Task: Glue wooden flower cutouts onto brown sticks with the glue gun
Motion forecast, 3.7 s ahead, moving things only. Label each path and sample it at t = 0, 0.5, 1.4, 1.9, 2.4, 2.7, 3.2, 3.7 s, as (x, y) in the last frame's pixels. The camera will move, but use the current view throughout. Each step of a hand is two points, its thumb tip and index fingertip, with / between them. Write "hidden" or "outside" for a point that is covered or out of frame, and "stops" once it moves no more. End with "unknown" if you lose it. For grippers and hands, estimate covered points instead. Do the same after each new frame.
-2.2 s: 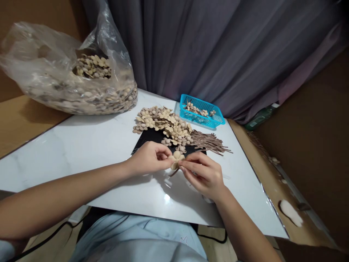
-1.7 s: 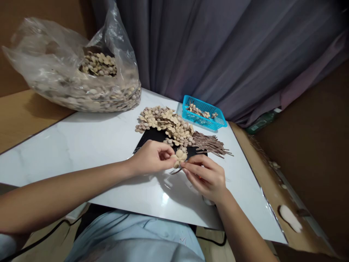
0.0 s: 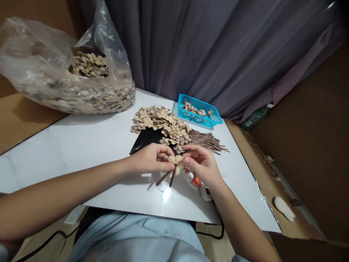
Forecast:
beige flower cutout with brown ribbon tails: (176, 164) (177, 161) (175, 169) (178, 163) (172, 171) (175, 164) (174, 163) (176, 160)
left hand: (176, 169)/(174, 162) (177, 166)/(175, 160) (172, 170)/(178, 168) (178, 168)/(180, 153) (176, 151)/(170, 153) (162, 126)/(162, 135) (160, 153)/(137, 172) (154, 130)/(177, 156)
right hand: (184, 158)/(183, 150) (181, 174)/(175, 171) (181, 173)/(176, 172) (181, 160)/(183, 162) (178, 169)/(177, 168) (182, 172)/(179, 174) (181, 173)/(177, 176) (183, 166)/(179, 166)

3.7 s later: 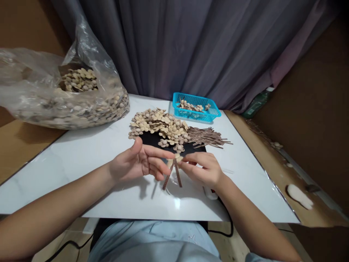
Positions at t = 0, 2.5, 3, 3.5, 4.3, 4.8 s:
beige flower cutout with brown ribbon tails: (174, 161) (160, 181) (160, 181) (160, 181) (177, 154) (175, 163)
right hand: (182, 167)/(178, 168) (277, 258)/(272, 251) (273, 225)/(263, 237) (190, 213)/(197, 215) (182, 154)/(182, 150) (178, 157)/(178, 159)

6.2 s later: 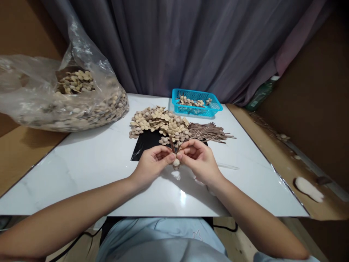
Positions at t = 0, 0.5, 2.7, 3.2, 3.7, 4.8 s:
beige flower cutout with brown ribbon tails: (176, 162) (176, 163) (175, 182) (173, 181) (175, 181) (171, 179)
left hand: (178, 156)/(173, 157) (177, 156)/(173, 157) (166, 186)/(167, 197) unknown
right hand: (177, 156)/(182, 149) (179, 157)/(188, 148) (186, 201)/(189, 215) (186, 197)/(184, 207) (179, 186)/(175, 193) (180, 181)/(175, 180)

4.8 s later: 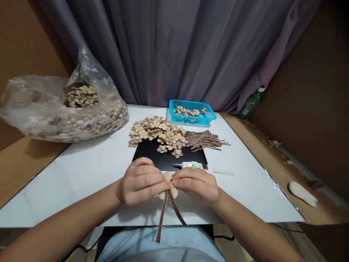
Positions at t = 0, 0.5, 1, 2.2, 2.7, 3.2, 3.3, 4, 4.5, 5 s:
beige flower cutout with brown ribbon tails: (168, 186) (170, 188) (168, 174) (172, 175) (197, 125) hidden hidden hidden hidden hidden
white hot glue gun with orange trigger: (197, 168) (197, 168) (197, 168) (197, 168) (197, 168) (197, 168) (197, 168) (203, 150) (202, 166) (202, 169)
left hand: (165, 187)/(168, 185) (164, 187)/(169, 187) (166, 176)/(168, 176) (172, 170)/(168, 171) (160, 152)/(165, 153) (159, 153)/(162, 146) (161, 153)/(163, 146) (167, 161)/(169, 152) (162, 147)/(163, 147) (164, 149)/(165, 145)
right hand: (177, 187)/(171, 186) (180, 186)/(173, 184) (174, 184)/(170, 180) (174, 172)/(175, 172) (198, 118)/(199, 123) (201, 147)/(212, 158) (205, 170)/(221, 182) (195, 164)/(193, 157) (194, 178)/(189, 173) (195, 180)/(188, 176)

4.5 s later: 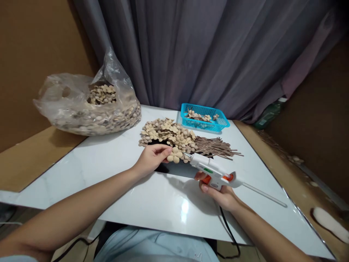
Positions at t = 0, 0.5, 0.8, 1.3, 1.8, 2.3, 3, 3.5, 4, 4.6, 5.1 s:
white hot glue gun with orange trigger: (213, 175) (212, 177) (210, 178) (207, 180) (204, 181) (201, 181) (201, 181) (200, 183) (199, 183) (202, 181) (202, 180)

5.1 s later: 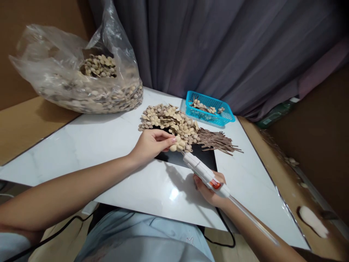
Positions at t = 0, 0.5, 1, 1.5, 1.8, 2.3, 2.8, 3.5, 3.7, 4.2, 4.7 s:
beige flower cutout: (177, 143) (176, 140) (177, 143) (177, 146) (177, 145) (177, 141) (179, 147) (179, 146) (181, 147) (187, 168) (190, 175)
white hot glue gun with orange trigger: (204, 172) (204, 172) (204, 172) (205, 171) (220, 161) (206, 168) (209, 173) stops
thin brown strip: hidden hidden hidden hidden hidden hidden hidden (221, 138) (210, 149) (199, 153) (187, 161)
left hand: (178, 140)/(176, 139) (178, 137)/(175, 136) (178, 140)/(176, 137) (178, 142)/(178, 140) (177, 141)/(176, 139) (176, 137)/(174, 134) (176, 143)/(175, 139) (178, 143)/(177, 137) (180, 144)/(180, 140) (183, 164)/(184, 163) (185, 170)/(188, 172)
right hand: (198, 179)/(198, 187) (198, 179)/(199, 187) (199, 179)/(198, 187) (198, 178)/(195, 181) (217, 167)/(205, 166) (202, 161)/(216, 176) (218, 151)/(220, 156) (220, 138)/(219, 134) (216, 136)/(215, 133) (199, 144)/(198, 144) (184, 155)/(182, 154)

